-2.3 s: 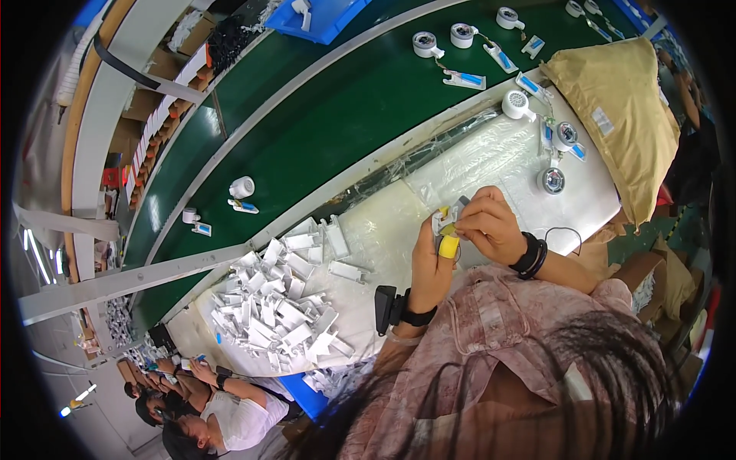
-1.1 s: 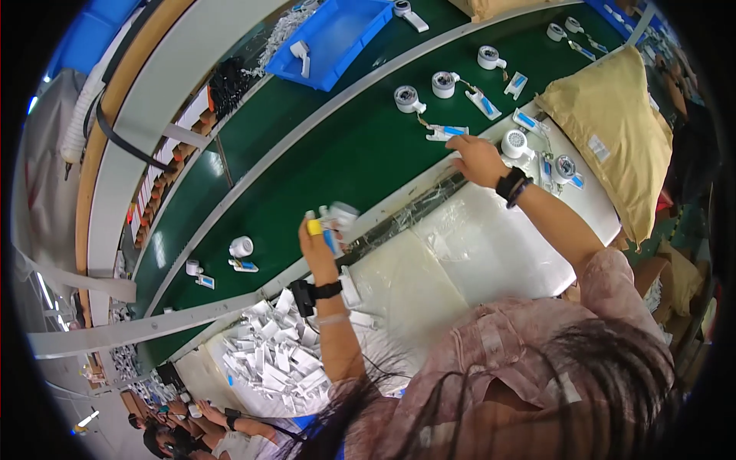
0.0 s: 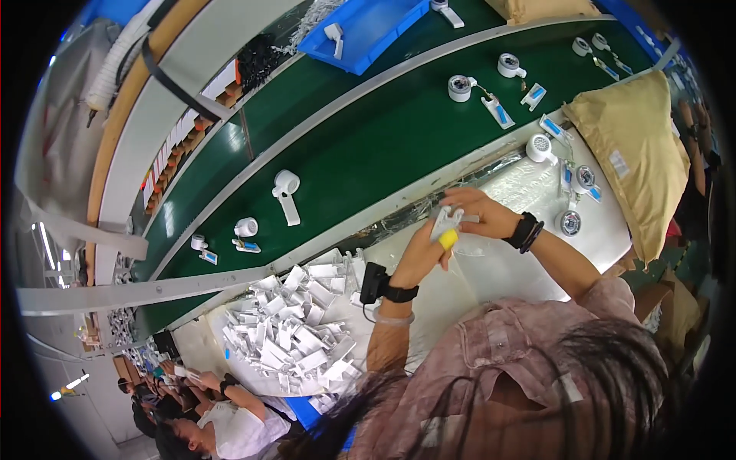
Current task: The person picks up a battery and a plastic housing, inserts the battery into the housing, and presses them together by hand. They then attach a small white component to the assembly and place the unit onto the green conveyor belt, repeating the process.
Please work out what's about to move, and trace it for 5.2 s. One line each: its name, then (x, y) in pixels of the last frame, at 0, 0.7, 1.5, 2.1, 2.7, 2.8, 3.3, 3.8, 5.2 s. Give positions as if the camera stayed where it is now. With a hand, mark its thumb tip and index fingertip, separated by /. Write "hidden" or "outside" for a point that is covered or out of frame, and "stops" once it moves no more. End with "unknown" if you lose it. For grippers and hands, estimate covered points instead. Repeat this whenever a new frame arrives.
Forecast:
white mini fan with wired battery handle: (449, 223) (457, 300) (495, 276) (498, 274) (501, 273) (502, 274) (500, 274) (494, 274) (376, 219)
left hand: (451, 234)/(457, 228) (459, 282)/(458, 268) (471, 271)/(475, 254) (474, 278)/(478, 254) (477, 277)/(477, 251) (478, 275)/(479, 252) (481, 272)/(484, 255) (480, 274)/(477, 247) (355, 213)/(352, 199)
right hand: (462, 226)/(451, 212) (487, 277)/(492, 270) (491, 267)/(490, 263) (490, 270)/(490, 265) (491, 269)/(491, 266) (491, 269)/(492, 266) (495, 265)/(494, 264) (491, 272)/(492, 271) (458, 204)/(454, 193)

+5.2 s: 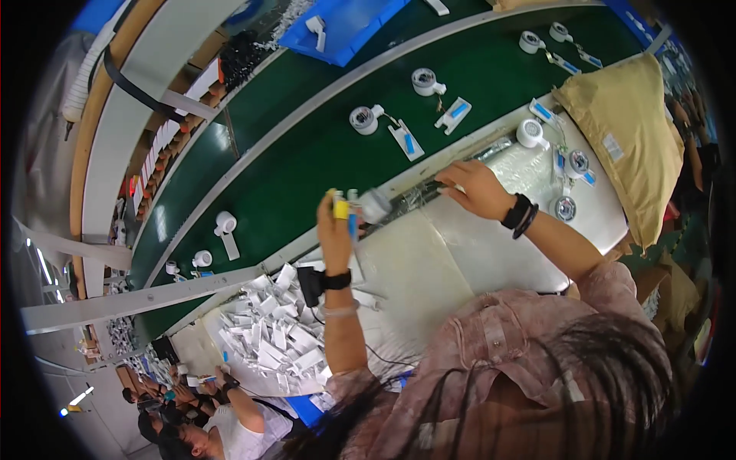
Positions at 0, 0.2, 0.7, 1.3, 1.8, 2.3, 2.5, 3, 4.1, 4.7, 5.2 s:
white mini fan with wired battery handle: (360, 213) (296, 197) (225, 230) stops
white mini fan with wired battery handle: (385, 128) (385, 128) (345, 131) (421, 263) (481, 288) (490, 267) (484, 265) (484, 265) (477, 257) (471, 254) (469, 253)
left hand: (341, 207)/(337, 193) (298, 204)/(278, 202) (360, 224)/(349, 208) (423, 244)/(429, 234) (440, 249)/(446, 240) (459, 270)/(457, 239) (461, 272)/(460, 240) (465, 266)/(462, 240) (457, 261)/(462, 252) (460, 263)/(463, 244) (463, 263)/(464, 249)
right hand: (446, 192)/(441, 181) (423, 145)/(413, 140) (390, 142)/(387, 141) (451, 233)/(449, 221) (478, 242)/(478, 239) (477, 256)/(475, 255) (478, 255)/(476, 254) (475, 255)/(474, 249) (476, 260)/(475, 255) stops

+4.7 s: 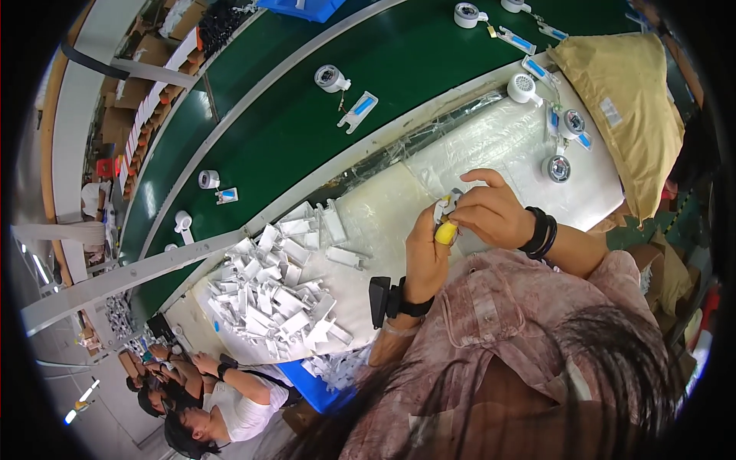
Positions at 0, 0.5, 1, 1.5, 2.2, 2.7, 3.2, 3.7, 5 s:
white mini fan with wired battery handle: (446, 209) (445, 207) (371, 192) (235, 170) (235, 192) stops
white mini fan with wired battery handle: (344, 94) (344, 94) (344, 94) (308, 111) (337, 195) (400, 212) (442, 207) (444, 204) (347, 163)
left hand: (443, 221)/(447, 200) (446, 222)/(448, 206) (379, 195)/(379, 176) (271, 186)/(242, 187) (386, 197)/(375, 175) (406, 206)/(403, 181) (427, 221)/(422, 186) (428, 220)/(428, 188) (331, 166)/(327, 153)
right hand: (459, 221)/(458, 215) (459, 219)/(460, 218) (417, 194)/(413, 180) (330, 121)/(320, 117) (391, 192)/(378, 185) (430, 199)/(427, 190) (447, 212)/(445, 207) (447, 209)/(446, 203) (430, 106)/(426, 101)

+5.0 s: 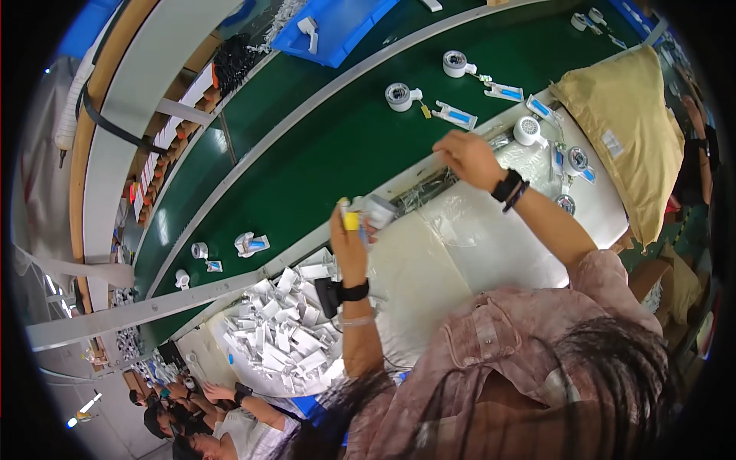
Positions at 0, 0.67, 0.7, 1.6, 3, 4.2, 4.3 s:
white mini fan with wired battery handle: (367, 217) (234, 254) stops
white mini fan with wired battery handle: (425, 106) (404, 126) (404, 137) (446, 259) (472, 259) stops
left hand: (350, 216)/(346, 203) (367, 220)/(348, 202) (378, 217)/(356, 197) (429, 245)/(434, 229) (463, 270)/(458, 237) (459, 265)/(458, 241) (456, 265)/(456, 241)
right hand: (442, 157)/(439, 152) (420, 133)/(416, 130) (420, 141)/(415, 138) (464, 247)/(462, 237) (478, 259)/(476, 259) (475, 262)/(473, 259) (474, 264)/(472, 259)

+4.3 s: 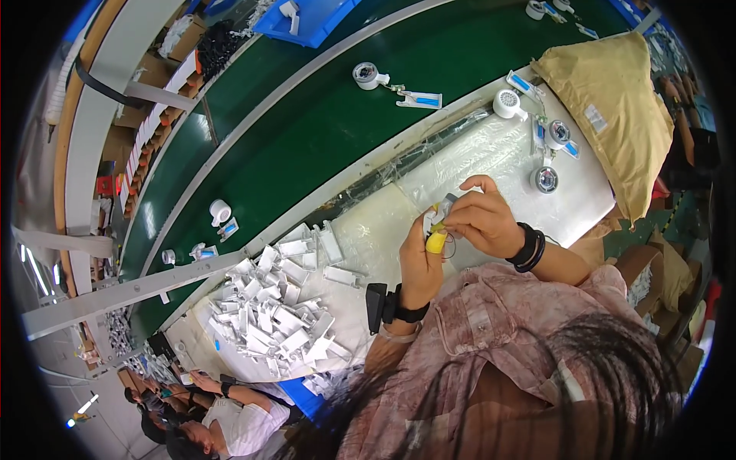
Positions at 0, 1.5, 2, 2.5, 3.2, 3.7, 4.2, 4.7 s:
white mini fan with wired battery handle: (439, 215) (246, 171) stops
white mini fan with wired battery handle: (393, 87) (379, 150) (416, 196) (444, 209) (452, 208) (454, 207) (453, 204) (451, 200)
left hand: (434, 231)/(433, 207) (379, 174)/(360, 151) (416, 206)/(406, 191) (427, 211)/(429, 197) (442, 233)/(440, 197) (448, 227)/(440, 195) (445, 223)/(438, 195) (437, 221)/(437, 199)
right hand: (452, 229)/(449, 223) (388, 148)/(389, 144) (437, 197)/(436, 191) (462, 205)/(462, 200) (462, 217)/(460, 212) (461, 217)/(459, 212) (461, 220)/(458, 212) (454, 221)/(451, 214)

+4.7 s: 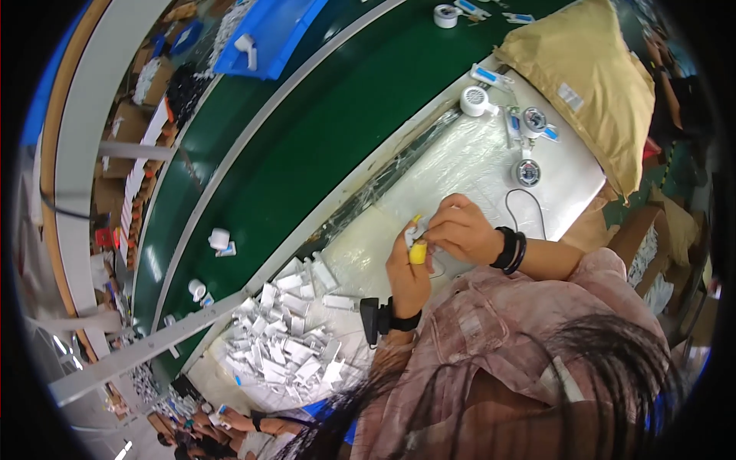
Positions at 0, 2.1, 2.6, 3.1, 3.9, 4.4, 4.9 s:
white mini fan with wired battery handle: (417, 233) (230, 245) stops
white mini fan with wired battery handle: (490, 109) (435, 252) (402, 231) (411, 233) (420, 230) stops
left hand: (418, 242)/(416, 219) (414, 254)/(411, 234) (398, 243)/(395, 221) (409, 252)/(407, 219) (420, 253)/(416, 221) (421, 246)/(413, 220) (423, 245)/(415, 221)
right hand: (434, 240)/(430, 236) (439, 261)/(451, 246) (434, 231)/(429, 225) (433, 243)/(427, 239) stops

